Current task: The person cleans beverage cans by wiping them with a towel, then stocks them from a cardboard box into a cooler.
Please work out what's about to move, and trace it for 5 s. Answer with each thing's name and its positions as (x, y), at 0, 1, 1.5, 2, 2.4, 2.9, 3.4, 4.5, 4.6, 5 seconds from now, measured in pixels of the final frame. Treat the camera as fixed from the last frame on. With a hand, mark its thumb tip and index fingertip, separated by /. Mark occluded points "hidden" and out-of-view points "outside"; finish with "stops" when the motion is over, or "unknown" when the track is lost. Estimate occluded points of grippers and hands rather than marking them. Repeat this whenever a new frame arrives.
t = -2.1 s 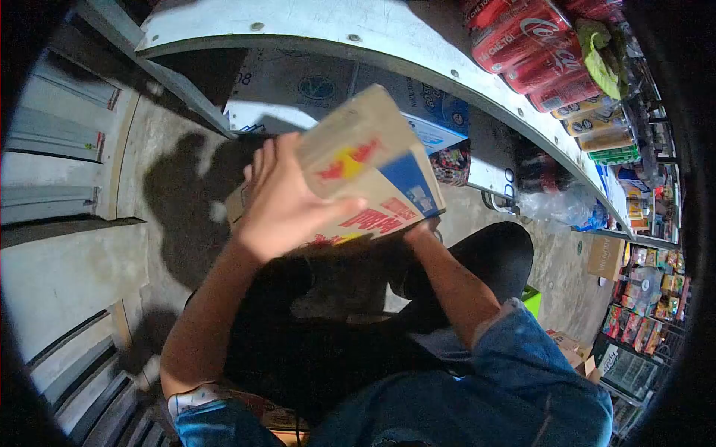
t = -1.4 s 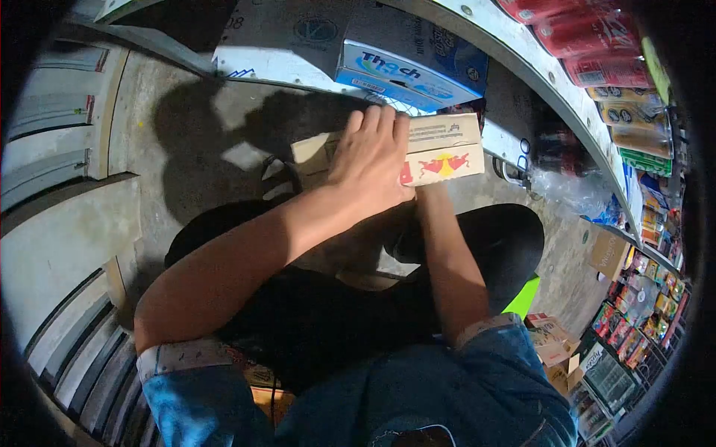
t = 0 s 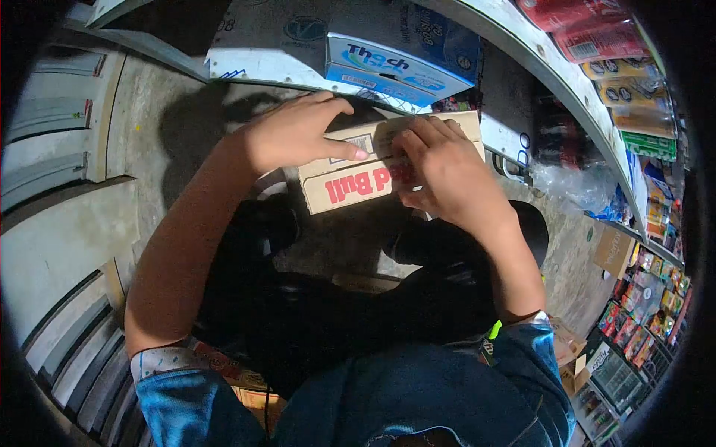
Red Bull cardboard box: (386, 162) (393, 173) (395, 170) (395, 175) (396, 170) (394, 155) (396, 161) (408, 170) (411, 168) (414, 169)
six-pack of gold cans: hidden (358, 176) (362, 181) (365, 177) (366, 169) (363, 165) (361, 161) (346, 180) stops
left hand: (359, 154)/(340, 110) (359, 149)/(353, 115) (356, 164)/(361, 122) (359, 164)/(359, 127) (347, 137)/(342, 123) (349, 103)/(337, 102) (335, 165)/(286, 103) (313, 160)/(314, 102) (312, 153)/(316, 97) (333, 139)/(334, 85)
right hand: (411, 189)/(406, 143) (413, 237)/(413, 205) (459, 164)/(457, 133) (438, 141)/(437, 110) (439, 121)/(443, 109) (456, 137)/(476, 103) (479, 126)/(487, 132) (359, 196)/(368, 189) (357, 205)/(369, 191) (348, 212)/(367, 197)

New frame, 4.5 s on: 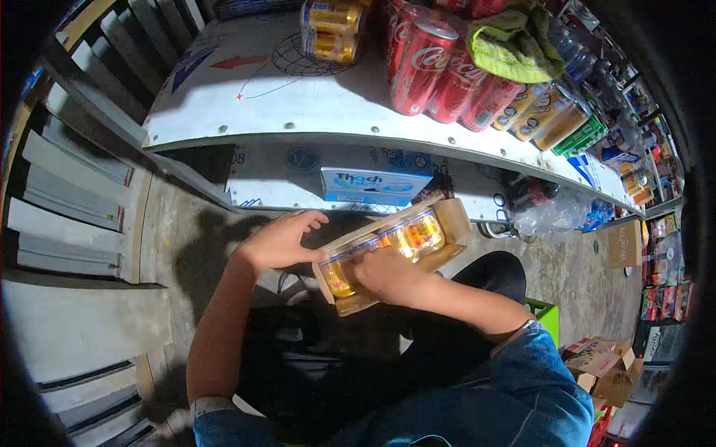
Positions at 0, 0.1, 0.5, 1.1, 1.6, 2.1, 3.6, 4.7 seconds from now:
six-pack of gold cans: (352, 272) (353, 270) (351, 269) (467, 169) (264, 58) (319, 61) (337, 92) (339, 79)
green towel: (512, 47) (512, 47) (512, 47) (512, 47) (506, 43) (513, 39) (463, 65) (393, 97)
left hand: (328, 260)/(322, 222) (327, 256)/(322, 218) (338, 244)/(333, 210) (466, 229)/(347, 106) (280, 97)/(186, 68) (353, 126)/(239, 66) (380, 166)/(254, 79) (389, 173)/(257, 91)
right hand: (363, 281)/(369, 275) (363, 287)/(370, 277) (356, 288)/(366, 277) (532, 113)/(535, 83) (495, 82)/(512, 51) (546, 66)/(534, 35) (429, 131)/(427, 56) (404, 183)/(412, 91)

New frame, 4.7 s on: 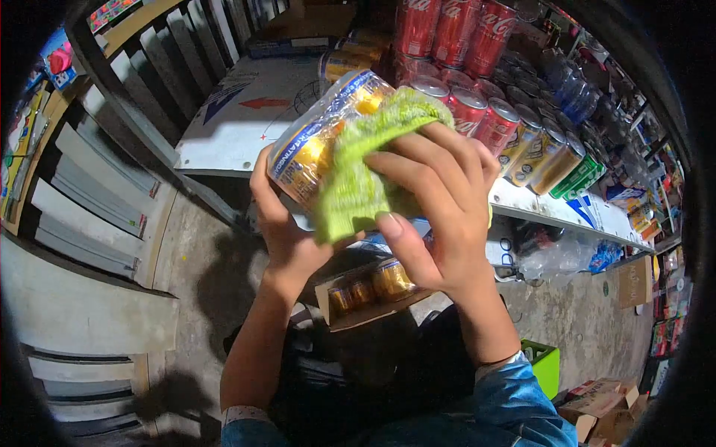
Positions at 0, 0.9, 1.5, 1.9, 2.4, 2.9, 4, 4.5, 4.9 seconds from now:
six-pack of gold cans: (336, 140) (351, 111) (364, 137) (364, 155) (328, 149) (291, 141) (239, 152) (233, 155) (233, 155)
green towel: (375, 156) (351, 169) (373, 180) (406, 197) (431, 156) (363, 166) (343, 185) (383, 159) (433, 147)
left hand: (375, 217)/(273, 146) (364, 213)/(305, 158) (387, 222)/(343, 158) (392, 229)/(336, 169) (363, 201)/(269, 152) (333, 186)/(252, 156) (205, 152)/(226, 135) (223, 164)/(193, 169) (349, 235)/(336, 189)
right hand: (371, 226)/(379, 156) (344, 229)/(352, 145) (361, 237)/(393, 149) (400, 239)/(430, 168) (456, 162)/(449, 126) (364, 176)/(360, 129) (389, 164)/(367, 121) (418, 153)/(420, 100) (467, 149)/(477, 108)

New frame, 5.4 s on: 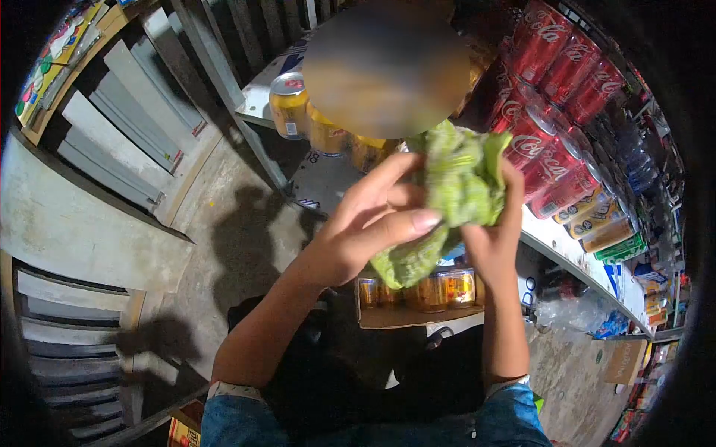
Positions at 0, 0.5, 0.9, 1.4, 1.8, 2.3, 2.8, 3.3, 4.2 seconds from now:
six-pack of gold cans: (336, 121) (336, 121) (336, 121) (336, 121) (346, 113) (312, 125) (326, 112) (329, 110) (336, 110)
green towel: (453, 196) (490, 182) (464, 173) (465, 170) (504, 136) (335, 95) (370, 73) (387, 85) (403, 92)
left hand: (430, 207)/(443, 160) (436, 223)/(443, 191) (406, 181)/(420, 157) (339, 132)/(271, 91) (361, 145)/(280, 112) (359, 157)/(293, 112) (363, 162)/(300, 109) stops
right hand: (455, 209)/(479, 156) (495, 197)/(533, 170) (448, 205)/(487, 169) (478, 179)/(501, 149) (505, 172)/(542, 142) (370, 110)/(342, 79) (375, 80)/(362, 53) (382, 68)/(377, 48) (399, 107)/(402, 76)

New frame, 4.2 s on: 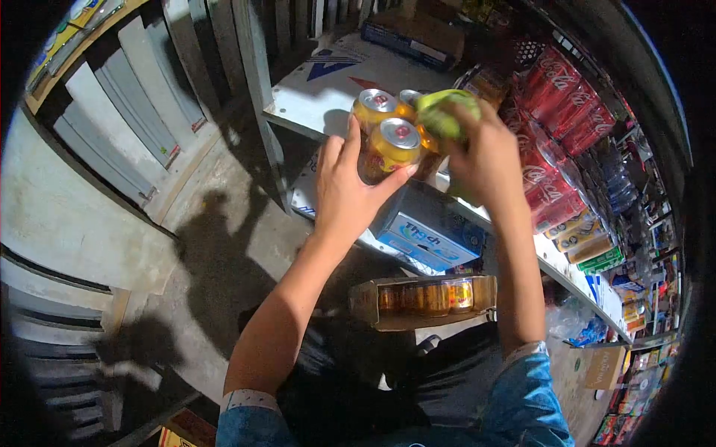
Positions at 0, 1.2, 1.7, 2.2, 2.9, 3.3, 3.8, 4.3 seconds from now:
six-pack of gold cans: (401, 129) (437, 136) (437, 139) (437, 139) (430, 134) (432, 124) (431, 124) (423, 130)
green towel: (450, 121) (419, 211) (467, 172) (483, 174) (470, 190) (473, 207) (477, 214) (464, 196)
left hand: (404, 174)/(351, 119) (393, 142)/(355, 105) (399, 162)/(357, 111) (420, 192)/(367, 113) (405, 179)/(372, 100) (340, 129)/(321, 97) (414, 154)/(378, 106) (419, 177)/(382, 113)
right hand: (445, 134)/(450, 107) (425, 237)/(420, 194) (472, 192)/(489, 153) (493, 186)/(511, 153) (490, 177)/(479, 159) (491, 196)/(481, 158) (479, 195)/(490, 168) (470, 195)/(468, 170)

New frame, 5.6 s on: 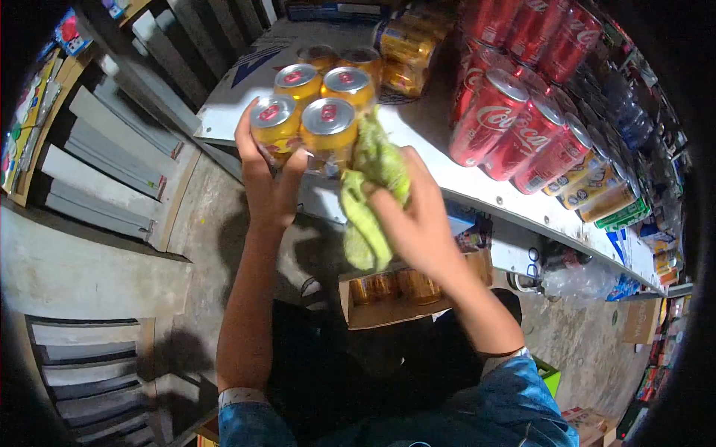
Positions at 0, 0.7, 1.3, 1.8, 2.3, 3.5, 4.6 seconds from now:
six-pack of gold cans: (317, 110) (311, 116) (311, 121) (298, 122) (299, 125) (290, 126) (261, 132)
green towel: (373, 190) (341, 179) (337, 181) (391, 138) (368, 149) (350, 206) (344, 121)
left hand: (308, 146)/(256, 103) (316, 166)/(243, 101) (311, 178)/(228, 102) (314, 168)/(229, 116) (302, 163)/(229, 115) (288, 158)/(226, 115) (296, 166)/(219, 120)
right hand: (376, 190)/(376, 155) (359, 214)/(334, 147) (357, 209)/(339, 139) (404, 157)/(386, 92) (392, 172)/(365, 105) (369, 218)/(338, 164) (299, 72)/(298, 43)

